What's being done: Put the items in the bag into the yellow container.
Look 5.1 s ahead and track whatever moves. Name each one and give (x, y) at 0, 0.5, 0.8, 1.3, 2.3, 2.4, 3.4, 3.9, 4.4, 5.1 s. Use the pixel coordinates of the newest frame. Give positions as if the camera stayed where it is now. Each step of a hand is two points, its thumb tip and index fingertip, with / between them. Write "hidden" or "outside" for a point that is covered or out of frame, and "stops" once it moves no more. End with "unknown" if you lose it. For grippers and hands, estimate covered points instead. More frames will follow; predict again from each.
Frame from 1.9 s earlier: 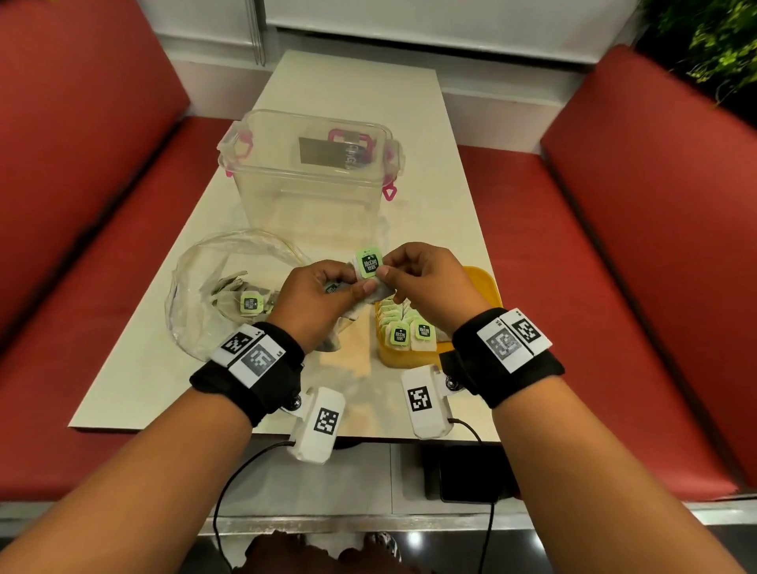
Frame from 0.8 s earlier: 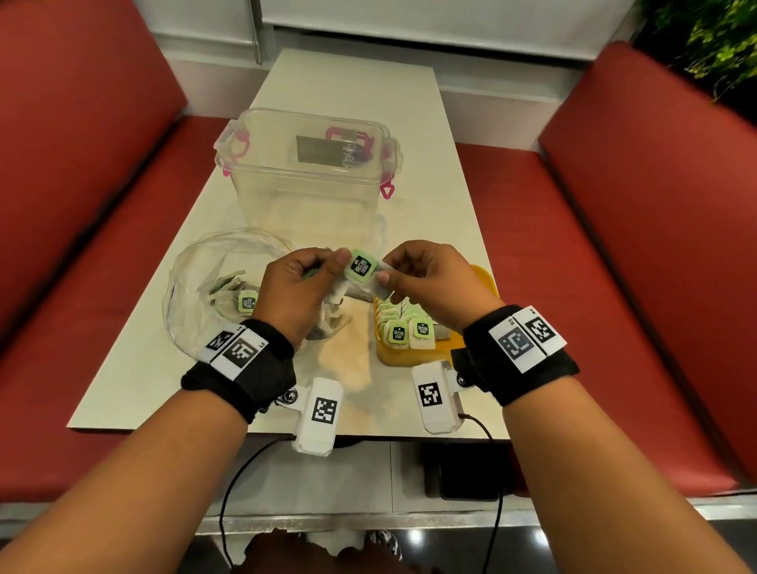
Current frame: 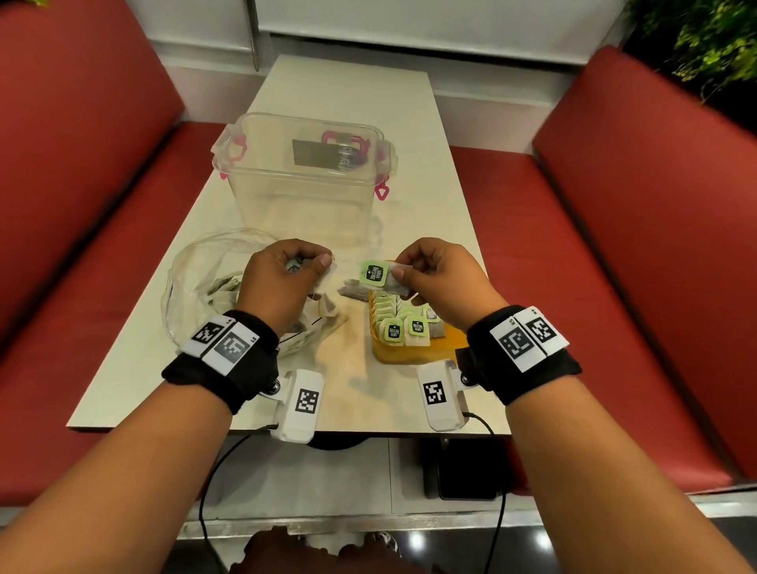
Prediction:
green-tagged tea bag: (376, 275) (392, 267) (392, 277) (386, 286) hidden hidden (378, 297) (373, 301) (370, 301) (380, 307)
small bunch of tea bags: (295, 266) (298, 267) (304, 268) (296, 253) (315, 263) (315, 264) (331, 287) (330, 291) (326, 291) (355, 281)
left hand: (325, 251)/(327, 256) (320, 255)/(322, 252) (328, 256)/(324, 252) (314, 236)/(313, 238) (335, 248)/(334, 245) (338, 250)/(335, 246) (373, 274)/(370, 285) (363, 287)/(363, 290) (359, 287)/(360, 290) (350, 269)/(355, 277)
right hand: (397, 268)/(399, 271) (411, 256)/(414, 258) (415, 272)/(407, 267) (385, 287)/(381, 279) (381, 290)/(382, 292) (378, 290)/(377, 295) (376, 278)/(374, 287) (388, 282)/(388, 290) (385, 292)/(387, 301) (371, 293)/(372, 299)

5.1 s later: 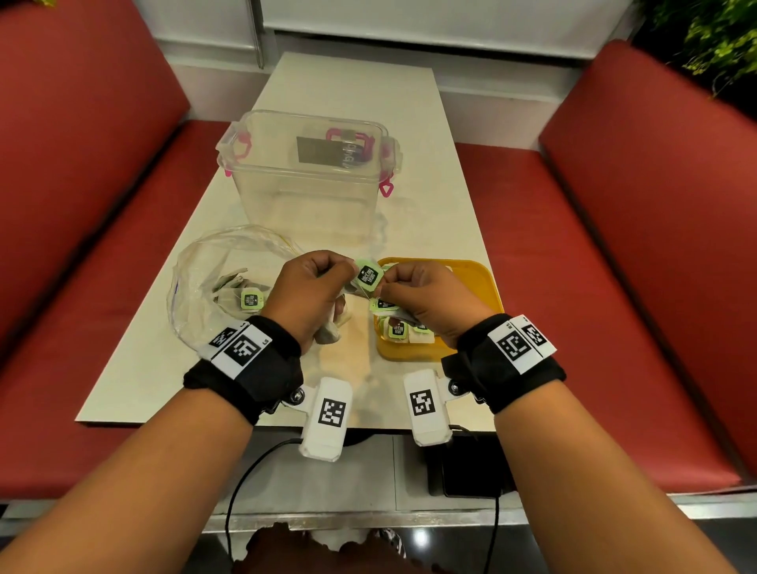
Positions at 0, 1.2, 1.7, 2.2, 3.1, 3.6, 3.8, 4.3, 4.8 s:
green-tagged tea bag: (384, 304) (389, 286) (394, 272) (410, 281) (447, 320) stops
green-tagged tea bag: hidden hidden hidden hidden hidden (389, 295) (395, 299) (408, 296) (408, 291)
small bunch of tea bags: (360, 278) (348, 279) (351, 293) (369, 296) (364, 303) (362, 306) (365, 308) (375, 304) (367, 299)
left hand: (354, 266)/(360, 274) (342, 275)/(343, 265) (395, 288)/(382, 289) (399, 300)/(390, 295) (378, 301)/(394, 300) (390, 301)/(394, 278) (397, 305)/(388, 288) (413, 308)/(394, 281) (402, 299)/(386, 279)
right hand: (375, 290)/(376, 296) (387, 275)/(387, 273) (399, 268)/(408, 264) (418, 276)/(421, 273) (451, 308)/(446, 310) (446, 303)/(445, 302) (429, 279)/(434, 284) (409, 301)/(393, 291) (406, 293)/(416, 289)

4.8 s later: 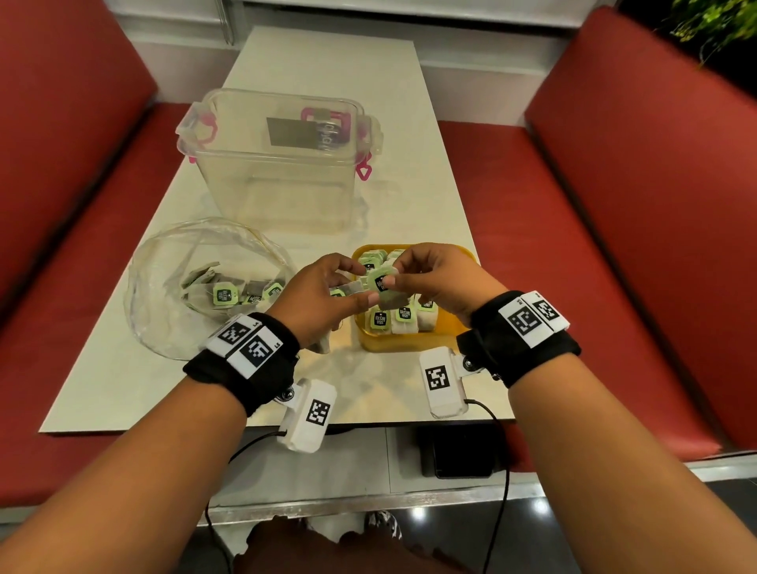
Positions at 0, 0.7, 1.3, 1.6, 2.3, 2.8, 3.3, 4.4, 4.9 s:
green-tagged tea bag: (383, 283) (422, 275) (429, 314) (428, 317) (428, 317) (428, 317) (428, 317) hidden hidden
green-tagged tea bag: hidden hidden hidden (357, 309) (366, 283) (378, 292) (388, 279) (431, 322) (433, 312)
left hand: (380, 290)/(363, 269) (381, 282)/(372, 280) (374, 281)/(374, 287) (341, 246)/(375, 277) (376, 278)/(365, 269) (381, 292)/(367, 294) (391, 296)/(384, 281) (365, 302)/(351, 294) (365, 300)/(354, 296)
right hand: (384, 283)/(395, 279) (423, 272)/(426, 268) (429, 309)/(429, 308) (424, 285)/(432, 290) (386, 285)/(389, 280) (374, 293)/(379, 284) (398, 273)/(402, 271) (433, 324)/(429, 309) (433, 318)/(432, 307)

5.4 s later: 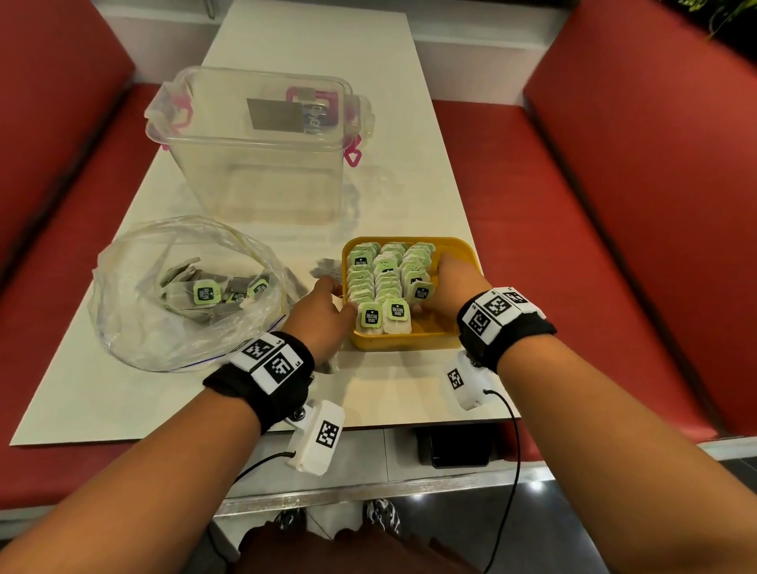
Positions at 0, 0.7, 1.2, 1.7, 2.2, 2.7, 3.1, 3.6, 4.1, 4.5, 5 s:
green-tagged tea bag: (421, 292) (421, 294) (413, 293) hidden hidden hidden (417, 307) (417, 307) hidden hidden hidden
green-tagged tea bag: hidden hidden hidden (324, 338) (316, 337) (323, 328) (375, 283) (373, 284) (418, 276) (420, 299) (419, 306)
left hand: (355, 299)/(344, 291) (349, 276)/(340, 292) (344, 263)/(342, 290) (305, 234)/(351, 271) (287, 226)/(351, 264) (294, 225)/(363, 259) (372, 287)/(372, 279) (392, 301)/(394, 286) (359, 292)/(346, 260) (358, 305)/(348, 283) (357, 305)/(348, 289)
right hand: (417, 308)/(432, 275) (430, 296)/(431, 269) (429, 288)/(424, 279) (360, 296)/(349, 291) (322, 317)/(321, 300) (321, 322)/(343, 312) (366, 281)/(378, 267) (360, 276)/(374, 276) (422, 263)/(418, 261) (425, 287)/(425, 291) (432, 285)/(433, 286)

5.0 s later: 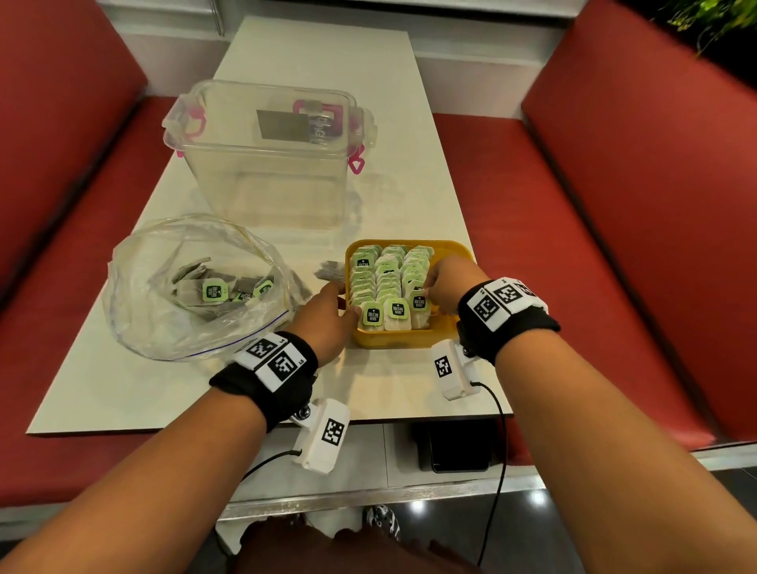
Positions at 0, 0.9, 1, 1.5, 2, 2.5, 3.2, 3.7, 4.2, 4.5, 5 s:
clear plastic bag: (200, 286) (200, 286) (200, 286) (200, 286) (200, 286) (211, 298) (222, 280) (209, 287) (201, 287) stops
thick bunch of tea bags: hidden hidden hidden hidden hidden hidden hidden (202, 289) (232, 249) (282, 210) (360, 244)
left hand: (359, 303)/(350, 288) (359, 302)/(350, 288) (360, 302)/(350, 288) (359, 304)/(350, 290) (308, 247)/(305, 238) (174, 314)/(155, 273) (178, 311)/(184, 248) (175, 313)/(168, 241) (185, 260)/(186, 223) (273, 204)/(268, 190) (349, 233)/(351, 240)
right hand: (431, 285)/(432, 287) (411, 257)/(429, 287) (413, 252)/(423, 288) (414, 236)/(415, 267) (330, 209)/(338, 202) (228, 291)/(224, 294) (207, 295)/(224, 281) (209, 286)/(214, 285) (240, 260)/(247, 250) (278, 217)/(300, 215) (368, 267)/(378, 243)

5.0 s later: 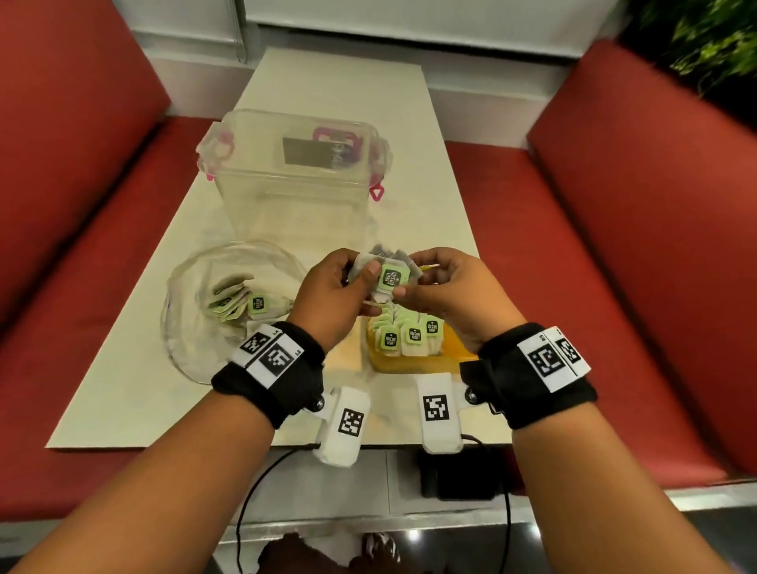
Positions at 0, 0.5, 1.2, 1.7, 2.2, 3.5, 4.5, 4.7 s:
thick bunch of tea bags: (386, 272) (386, 273) (358, 281) (360, 296) (368, 318) (364, 277) (360, 307) (355, 303)
green-tagged tea bag: (392, 278) (388, 270) (399, 273) (379, 285) (392, 311) (402, 281) (441, 342) (439, 341)
left hand: (375, 261)/(376, 267) (370, 257)/(374, 267) (340, 273)/(361, 272) (371, 282)/(365, 297) (392, 324)/(378, 314) (384, 290)/(373, 282) (369, 304)/(367, 296) (361, 300)/(361, 294)
right hand: (394, 295)/(403, 271) (412, 287)/(419, 271) (415, 279)/(424, 269) (385, 288)/(398, 276) (398, 297)/(399, 301) (419, 268)/(420, 270) (443, 323)/(442, 324) (443, 323)/(439, 326)

